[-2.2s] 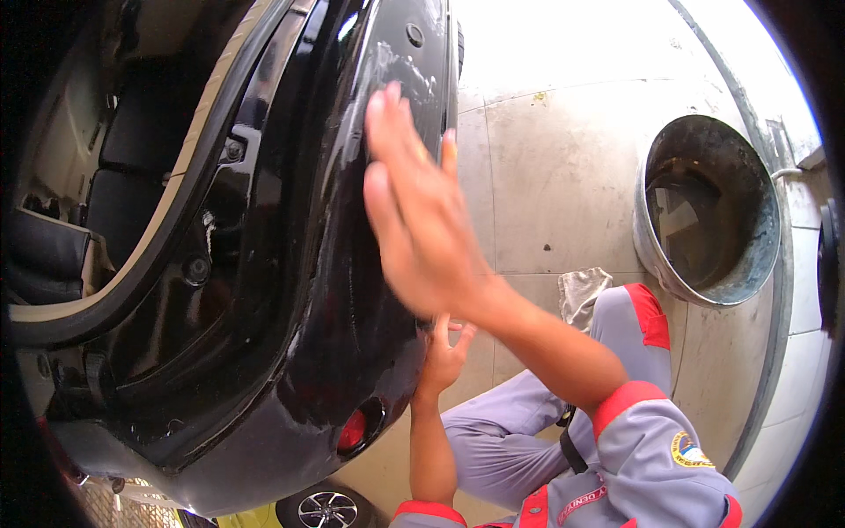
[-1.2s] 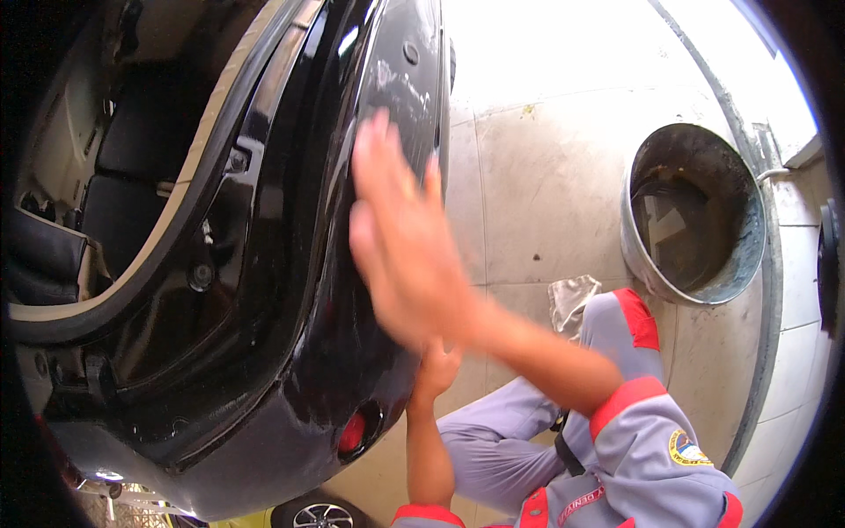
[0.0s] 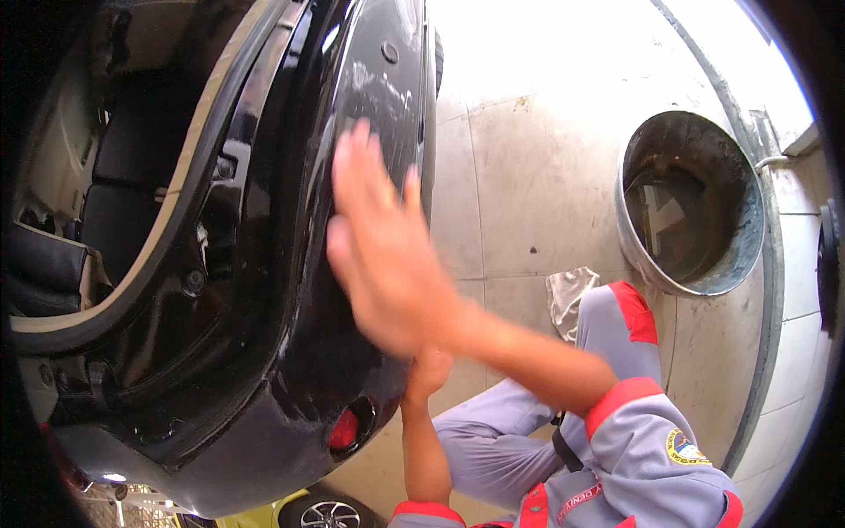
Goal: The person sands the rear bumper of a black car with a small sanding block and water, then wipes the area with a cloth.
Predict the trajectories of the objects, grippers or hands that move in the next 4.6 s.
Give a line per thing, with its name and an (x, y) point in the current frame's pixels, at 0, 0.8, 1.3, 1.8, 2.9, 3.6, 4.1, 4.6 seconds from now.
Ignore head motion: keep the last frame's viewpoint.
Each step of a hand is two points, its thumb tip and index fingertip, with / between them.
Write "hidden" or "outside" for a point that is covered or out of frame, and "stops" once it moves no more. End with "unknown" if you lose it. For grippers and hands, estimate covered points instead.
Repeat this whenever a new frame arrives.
small dark sanding block with sandpaper: hidden (361, 343) (483, 331) (489, 336) (481, 370) (490, 386) (456, 373) (465, 368)
white cloth: (569, 298) (569, 298) (569, 298) (563, 295) (341, 159) (400, 101) (385, 398) (331, 431)
left hand: (452, 336)/(443, 314) (449, 327)/(438, 307) (471, 311)/(478, 315) (475, 331)/(462, 339) (484, 364)/(475, 358) (490, 378)/(475, 379) (449, 376)/(442, 369) (457, 373)/(445, 365)
right hand: (340, 272)/(336, 192) (389, 392)/(365, 340) (490, 364)/(470, 307) (561, 311)/(571, 291) (368, 212)/(337, 143) (388, 105)/(393, 54) (389, 402)/(366, 379) (319, 432)/(281, 447)

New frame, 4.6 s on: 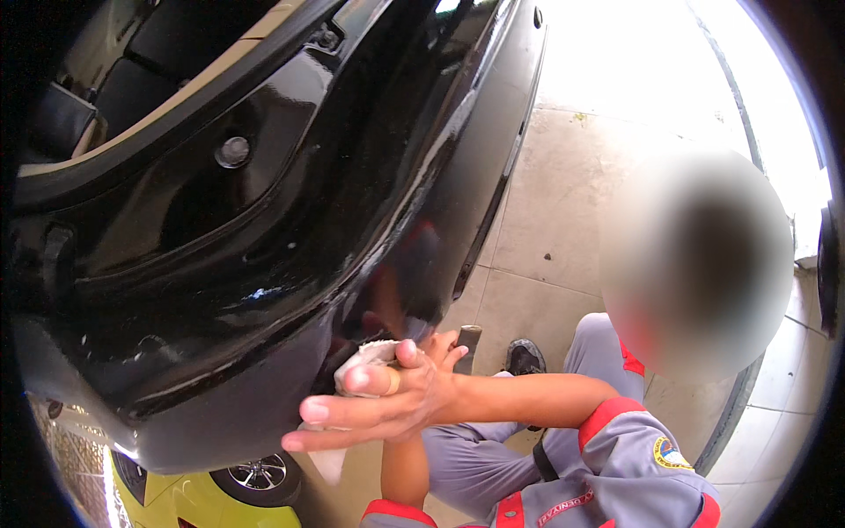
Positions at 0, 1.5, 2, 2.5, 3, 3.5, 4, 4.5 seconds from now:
small dark sanding block with sandpaper: (467, 348) (442, 421) (450, 417) (562, 381) (661, 181) outside outside outside
white cloth: (354, 383) (378, 397) (420, 364) (615, 360) (578, 461) (600, 313) (547, 107) outside
left hand: (459, 351)/(447, 339) (435, 399)/(425, 397) (451, 406)/(441, 403) (568, 376)/(563, 369) (657, 143)/(645, 159) outside outside outside
right hand: (335, 380)/(298, 394) (387, 389)/(374, 404) (410, 351)/(399, 352) (636, 364)/(640, 351) (564, 468)/(576, 455) (550, 348)/(552, 324) (444, 176)/(473, 161) (514, 15)/(528, 12)

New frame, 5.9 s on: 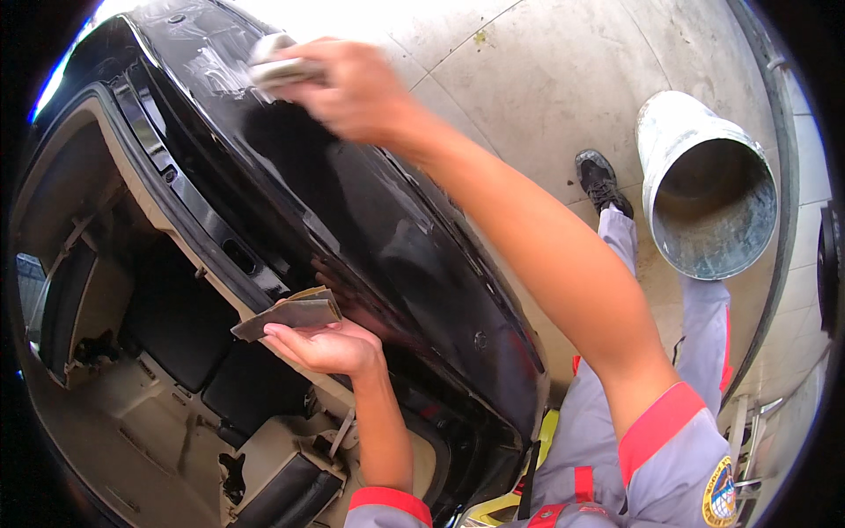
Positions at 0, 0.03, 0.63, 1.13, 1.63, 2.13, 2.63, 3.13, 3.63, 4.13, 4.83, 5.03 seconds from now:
small dark sanding block with sandpaper: (288, 314) (288, 313) (297, 316) (297, 310) (335, 322) (350, 339) (219, 244) (156, 167) (159, 180) (188, 218) (189, 166) (188, 170)
white cloth: (283, 66) (328, 64) (471, 274) (457, 263) (433, 218) (302, 141) (271, 97) (218, 41) (241, 59) (265, 35) (204, 1) (173, 37)
left hand: (265, 332)/(263, 303) (264, 332)/(263, 303) (268, 330)/(269, 305) (269, 322)/(271, 299) (300, 328)/(298, 311) (323, 337)/(337, 339) (200, 245)/(224, 242) (140, 168)/(160, 168) (138, 185)/(159, 183) (159, 217)/(169, 219) (171, 174)/(185, 170) (172, 175)/(189, 176)
right hand: (277, 96)/(276, 56) (315, 93)/(322, 54) (460, 286)/(473, 276) (453, 274)/(467, 266) (424, 228)/(436, 222) (277, 171)/(299, 154) (245, 121)/(263, 108) (206, 54)/(212, 49) (223, 73)/(239, 63) (253, 45)/(262, 37) (199, 11)/(205, 7) (163, 52)/(169, 38)

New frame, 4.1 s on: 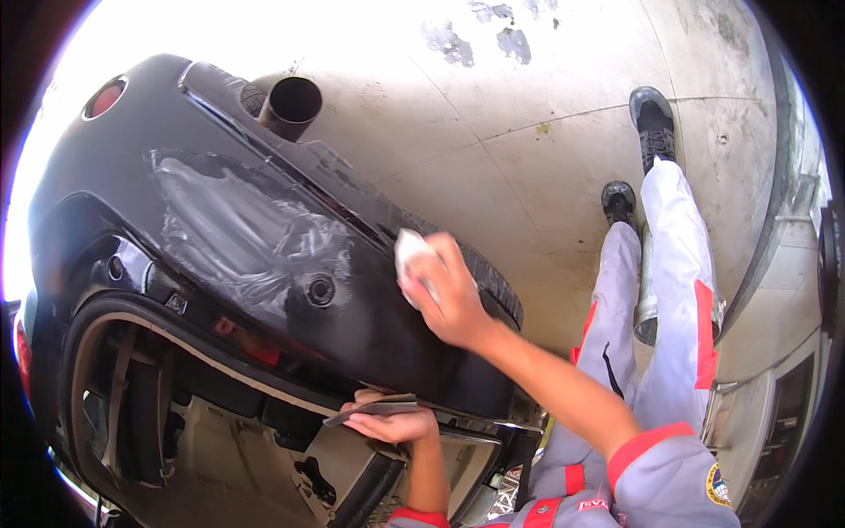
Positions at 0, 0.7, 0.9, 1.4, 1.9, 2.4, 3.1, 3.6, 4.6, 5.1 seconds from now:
small dark sanding block with sandpaper: (372, 408) (391, 400) (393, 404) (403, 405) (404, 410) (303, 378) (293, 369) (198, 289) (205, 243) (208, 207)
white cloth: (415, 264) (290, 188) (333, 326) (252, 276) (156, 120) (257, 135) (323, 182) (206, 73) (43, 165) (31, 214)
left hand: (351, 419)/(333, 400) (369, 404)/(371, 391) (372, 406)/(375, 392) (387, 409)/(392, 397) (385, 414)/(397, 407) (275, 384)/(292, 376) (269, 368)/(280, 346) (174, 296)/(187, 282) (192, 250)/(213, 234) (197, 223)/(220, 218)
right hand: (407, 281)/(417, 274) (295, 215)/(306, 211) (322, 338)/(330, 330) (240, 285)/(247, 274) (148, 136)/(167, 108) (272, 168)/(266, 146) (313, 199)/(328, 168) (199, 72)/(209, 67) (41, 179)/(43, 176) (31, 215)/(34, 219)

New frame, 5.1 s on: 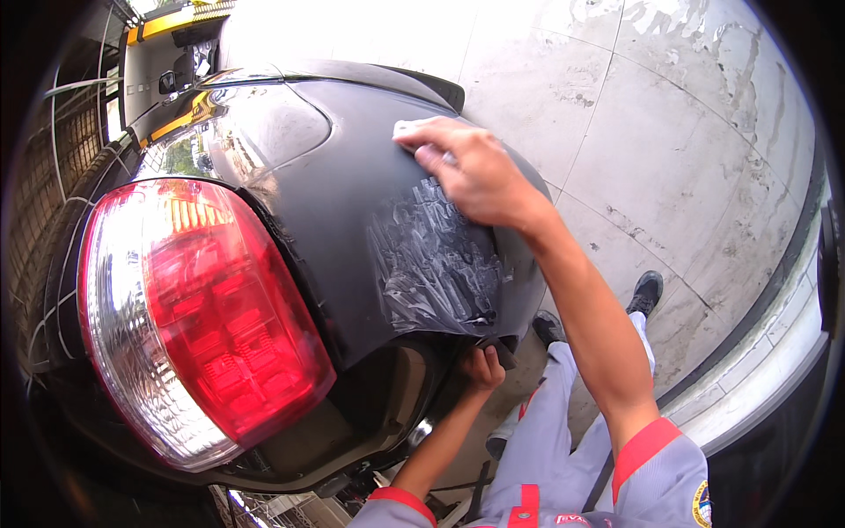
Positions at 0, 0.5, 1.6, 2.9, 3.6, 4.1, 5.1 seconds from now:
small dark sanding block with sandpaper: (502, 354) hidden hidden (494, 375) (528, 413) (610, 372) (596, 517)
white cloth: (412, 135) (392, 215) (433, 340) (403, 221) (668, 281) (748, 348) (529, 334)
left hand: (489, 348)/(489, 347) (495, 353)/(487, 346) (494, 362)/(485, 352) (475, 364)/(467, 352) (532, 398)/(522, 400) (608, 359)/(598, 365) (594, 511)/(595, 512)
right hand: (433, 170)/(413, 156) (358, 273)/(341, 223) (441, 342)/(430, 335) (420, 267)/(403, 218) (664, 291)/(660, 282) (748, 351)/(749, 339) (541, 345)/(535, 342)

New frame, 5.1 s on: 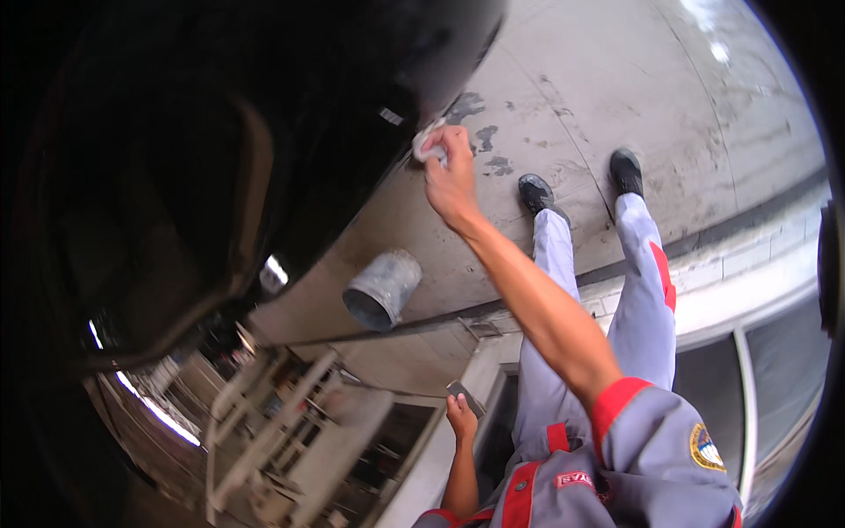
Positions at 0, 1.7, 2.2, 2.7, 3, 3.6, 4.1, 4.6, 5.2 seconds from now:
small dark sanding block with sandpaper: (465, 400) (600, 385) (529, 380) (509, 393) (496, 390) (457, 378) (461, 388) (467, 384) (471, 389)
white cloth: (430, 144) hidden (428, 217) (395, 299) (274, 302) (284, 295) (294, 289) (255, 302) (274, 277)
left hand: (463, 392)/(463, 394) (588, 385)/(606, 382) (521, 381)/(533, 373) (504, 392)/(512, 388) (491, 391)/(501, 388) (452, 375)/(461, 373) (456, 387)/(466, 386) (459, 383)/(475, 377) (465, 384)/(475, 381)
right hand: (442, 164)/(435, 155) (599, 273)/(600, 255) (421, 225)/(431, 210) (391, 302)/(390, 291) (269, 304)/(271, 301) (253, 284)/(253, 282) (291, 288)/(289, 282) (252, 300)/(254, 304) (284, 282)/(284, 279)

